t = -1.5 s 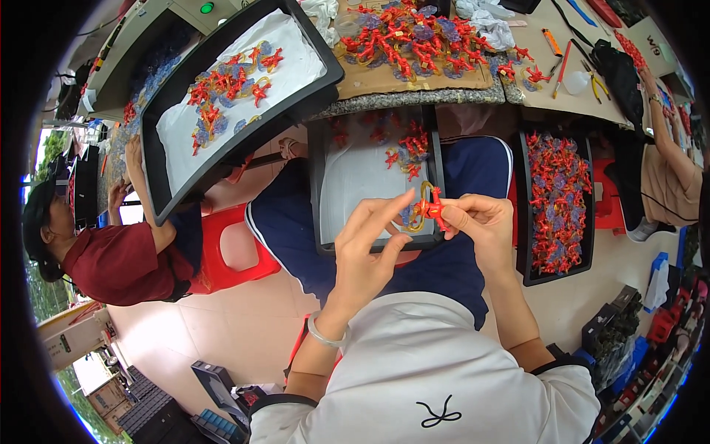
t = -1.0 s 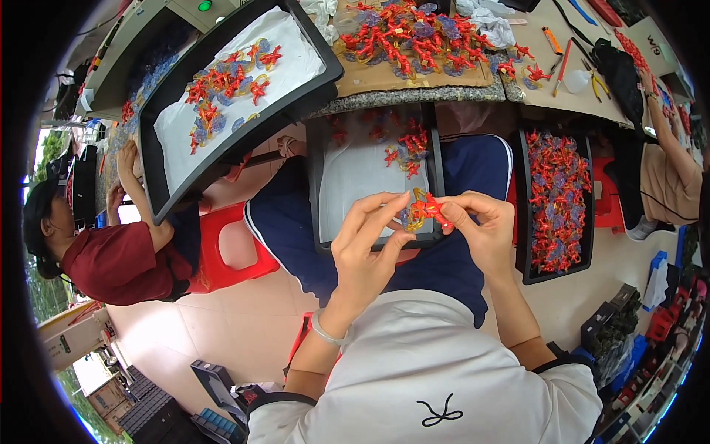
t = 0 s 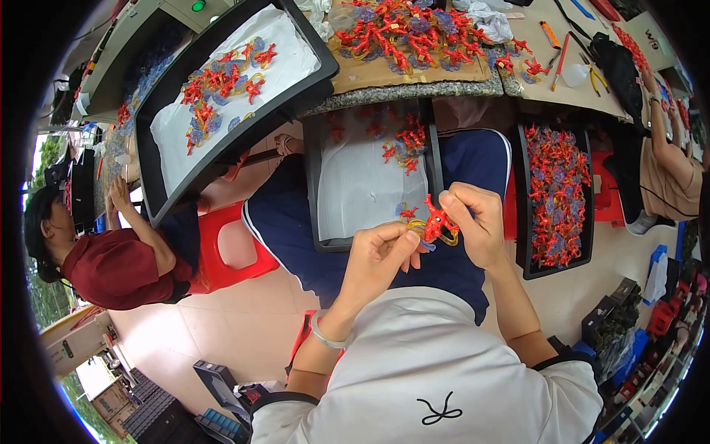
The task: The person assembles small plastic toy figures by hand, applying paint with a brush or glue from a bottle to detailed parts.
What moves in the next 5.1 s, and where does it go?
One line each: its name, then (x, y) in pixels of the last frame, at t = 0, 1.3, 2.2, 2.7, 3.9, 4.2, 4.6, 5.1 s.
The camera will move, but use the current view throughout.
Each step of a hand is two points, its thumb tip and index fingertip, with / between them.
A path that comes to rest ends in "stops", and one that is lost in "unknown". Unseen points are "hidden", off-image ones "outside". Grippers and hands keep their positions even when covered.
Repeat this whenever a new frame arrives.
red-handled paintbrush: (560, 62) (560, 62) (564, 48) (486, 226) (465, 217) (479, 206) (507, 182) (496, 160)
red toy figure with yellow and blue parts: (407, 212) (401, 215) (389, 193) (375, 192) (395, 214) stops
left hand: (415, 233)/(424, 248) (395, 225)/(390, 212) (390, 201)/(377, 191) (388, 208)/(361, 204) (399, 224)/(383, 208) (392, 224)/(381, 207) stops
right hand: (444, 197)/(459, 216) (565, 98)/(565, 97) (563, 68)/(570, 71) (430, 204)/(430, 199) (396, 193)/(395, 202) (413, 180)/(402, 181) (435, 192)/(429, 191) (437, 172)/(430, 179)

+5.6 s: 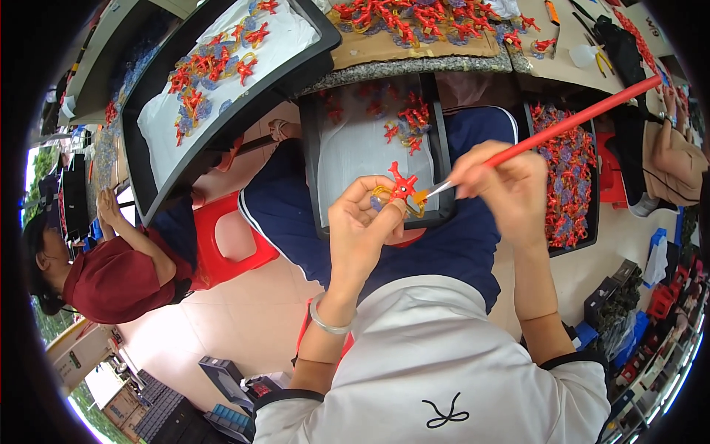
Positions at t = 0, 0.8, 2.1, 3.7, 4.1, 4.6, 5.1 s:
red-handled paintbrush: (540, 138) (483, 192) (550, 159) (491, 192) (491, 192) (494, 186) (478, 215)
red toy figure with yellow and blue parts: (401, 190) (389, 215) (405, 177) (404, 193) (410, 191) (420, 191) (388, 188)
left hand: (400, 203)/(396, 188) (397, 197)/(407, 212) (404, 200)/(401, 170) (410, 206)/(382, 176) (415, 203)/(389, 174) (413, 202)/(407, 171) (397, 197)/(390, 174)
right hand: (461, 160)/(454, 168) (410, 196)/(435, 183) (464, 177)/(456, 181) (419, 176)/(452, 169) (422, 173)/(452, 168) (429, 173)/(461, 167) (415, 183)/(447, 182)

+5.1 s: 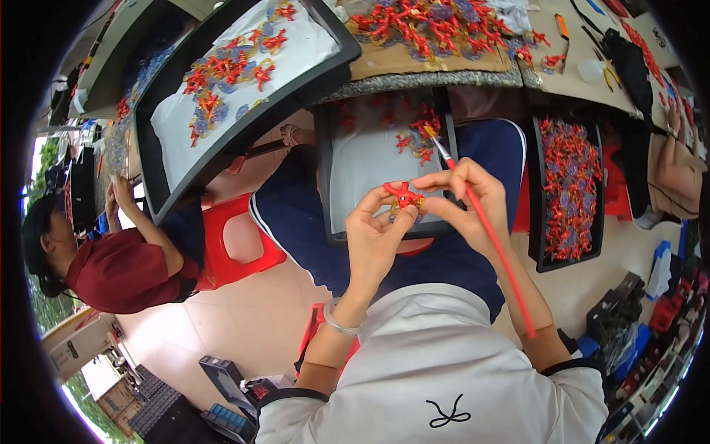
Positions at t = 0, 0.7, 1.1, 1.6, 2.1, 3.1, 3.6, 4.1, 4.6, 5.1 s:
red-handled paintbrush: (489, 228) (495, 228) (522, 217) (548, 206) (568, 181) (511, 219) (476, 225) (545, 205) (560, 223) (546, 197)
red toy figure with yellow and blue parts: (404, 141) (404, 141) (404, 141) (404, 141) (404, 141) (420, 172) (424, 189) (419, 200) stops
left hand: (412, 208)/(405, 186) (415, 209)/(412, 184) (420, 217)/(413, 179) (418, 215)/(406, 174) (289, 73)/(238, 36) (412, 176)/(428, 164) (429, 207)/(426, 176) (420, 207)/(435, 198) stops
right hand: (430, 195)/(461, 195) (434, 191)/(465, 196) (483, 169)/(468, 149) (462, 204)/(457, 203) (521, 170)/(502, 174) (475, 186)/(480, 181) (430, 211)/(465, 201) (517, 200)/(487, 177) (468, 220)/(462, 212) (498, 181)/(481, 174)

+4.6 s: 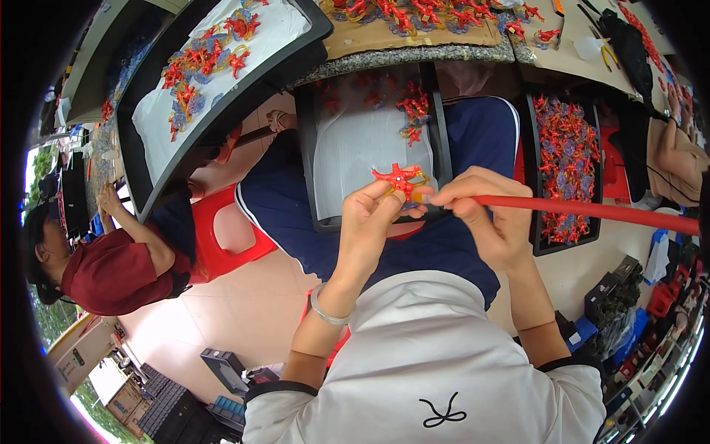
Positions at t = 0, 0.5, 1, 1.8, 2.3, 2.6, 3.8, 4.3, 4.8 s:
red-handled paintbrush: (555, 206) (539, 177) (496, 206) (491, 228) (596, 159) (546, 198) (511, 196) (534, 216) (539, 199)
red toy figure with yellow and blue parts: (401, 182) (404, 184) (415, 193) (424, 185) hidden hidden hidden hidden hidden
red toy figure with yellow and blue parts: (412, 134) (412, 134) (412, 134) (412, 134) (412, 134) (410, 128) (416, 169) (411, 183) (408, 177)
left hand: (399, 191)/(417, 184) (402, 196)/(420, 179) (412, 200)/(408, 166) (417, 192)/(414, 169) (391, 155)/(384, 142) (409, 133)/(405, 117) (404, 170)/(422, 162) (408, 191)/(422, 183) (412, 192)/(425, 179)
right hand: (451, 203)/(445, 194) (485, 160)/(466, 152) (447, 172)/(438, 163) (452, 185)/(461, 181) (597, 138)/(603, 143) (543, 157)/(545, 155) (480, 168)/(464, 152) (446, 199)/(442, 193) (461, 196)/(453, 189)

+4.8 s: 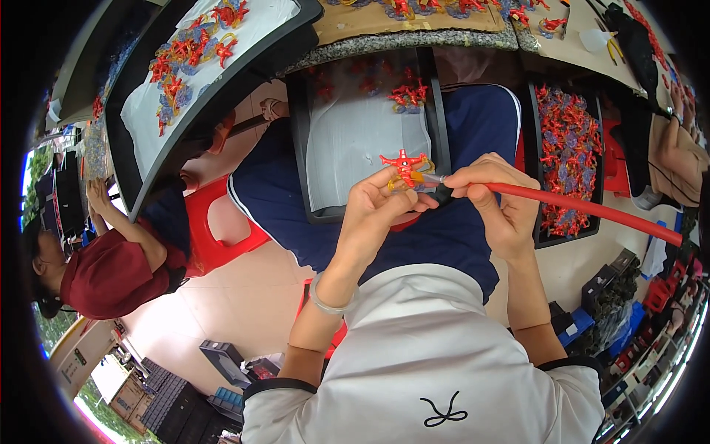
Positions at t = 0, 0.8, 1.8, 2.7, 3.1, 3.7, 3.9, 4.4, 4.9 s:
red-handled paintbrush: (546, 198) (486, 204) (521, 175) (557, 135) (552, 139) (607, 207) (602, 213) (526, 187) (465, 200)
red toy figure with yellow and blue parts: (405, 169) (413, 171) (409, 164) (418, 183) (422, 188) hidden hidden hidden hidden
red toy figure with yellow and blue parts: hidden hidden (418, 92) (418, 92) (418, 92) (418, 92) (419, 97) (429, 117) (291, 213)
left hand: (410, 185)/(423, 170) (411, 196)/(413, 166) (382, 177)/(405, 162) (410, 202)/(408, 181) (404, 206)/(412, 183) (402, 131)/(396, 111) (411, 117)/(414, 102) (396, 150)/(398, 139) (369, 166)/(388, 168)
right hand: (462, 192)/(454, 184) (433, 174)/(441, 174) (486, 139)/(468, 121) (487, 152)/(480, 160) (495, 126)/(489, 126) (595, 183)/(601, 188) (594, 177)/(600, 184) (494, 160)/(507, 162) (413, 176)/(444, 185)

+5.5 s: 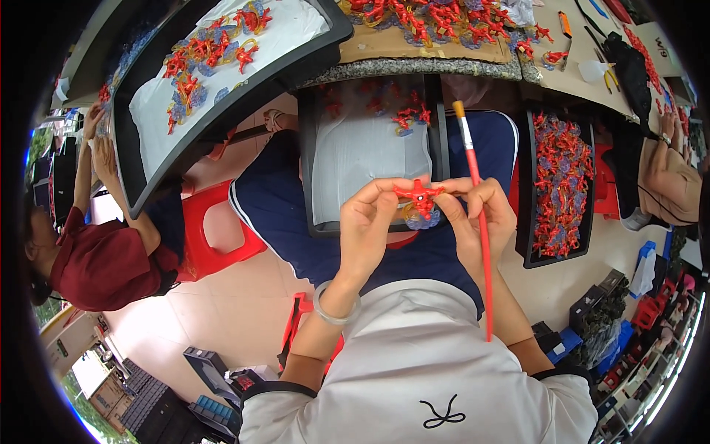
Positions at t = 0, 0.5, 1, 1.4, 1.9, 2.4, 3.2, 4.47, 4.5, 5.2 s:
red-handled paintbrush: (481, 216) (530, 239) (523, 231) (537, 224) (547, 223) (479, 215) (495, 200) (550, 236) (550, 234) (565, 203)
red toy figure with yellow and blue parts: (419, 200) (376, 192) (416, 183) (415, 183) (406, 186) (436, 186) (458, 202) (437, 198) (438, 198) (444, 208)
left hand: (397, 187)/(413, 185) (400, 194)/(400, 176) (396, 193)/(393, 171) (414, 200)/(405, 161) (419, 209)/(409, 179) (424, 213)/(418, 166) (426, 207)/(424, 183) (408, 208)/(408, 184) (408, 208)/(407, 184) (408, 213)/(409, 193)
right hand: (440, 195)/(468, 212) (502, 231)/(479, 205) (484, 226)/(470, 210) (483, 202)/(472, 189) (470, 211)/(462, 205) (435, 190)/(451, 187) (449, 185)/(481, 188) (474, 205)/(473, 202) (471, 206)/(470, 203) (479, 194)/(480, 195)

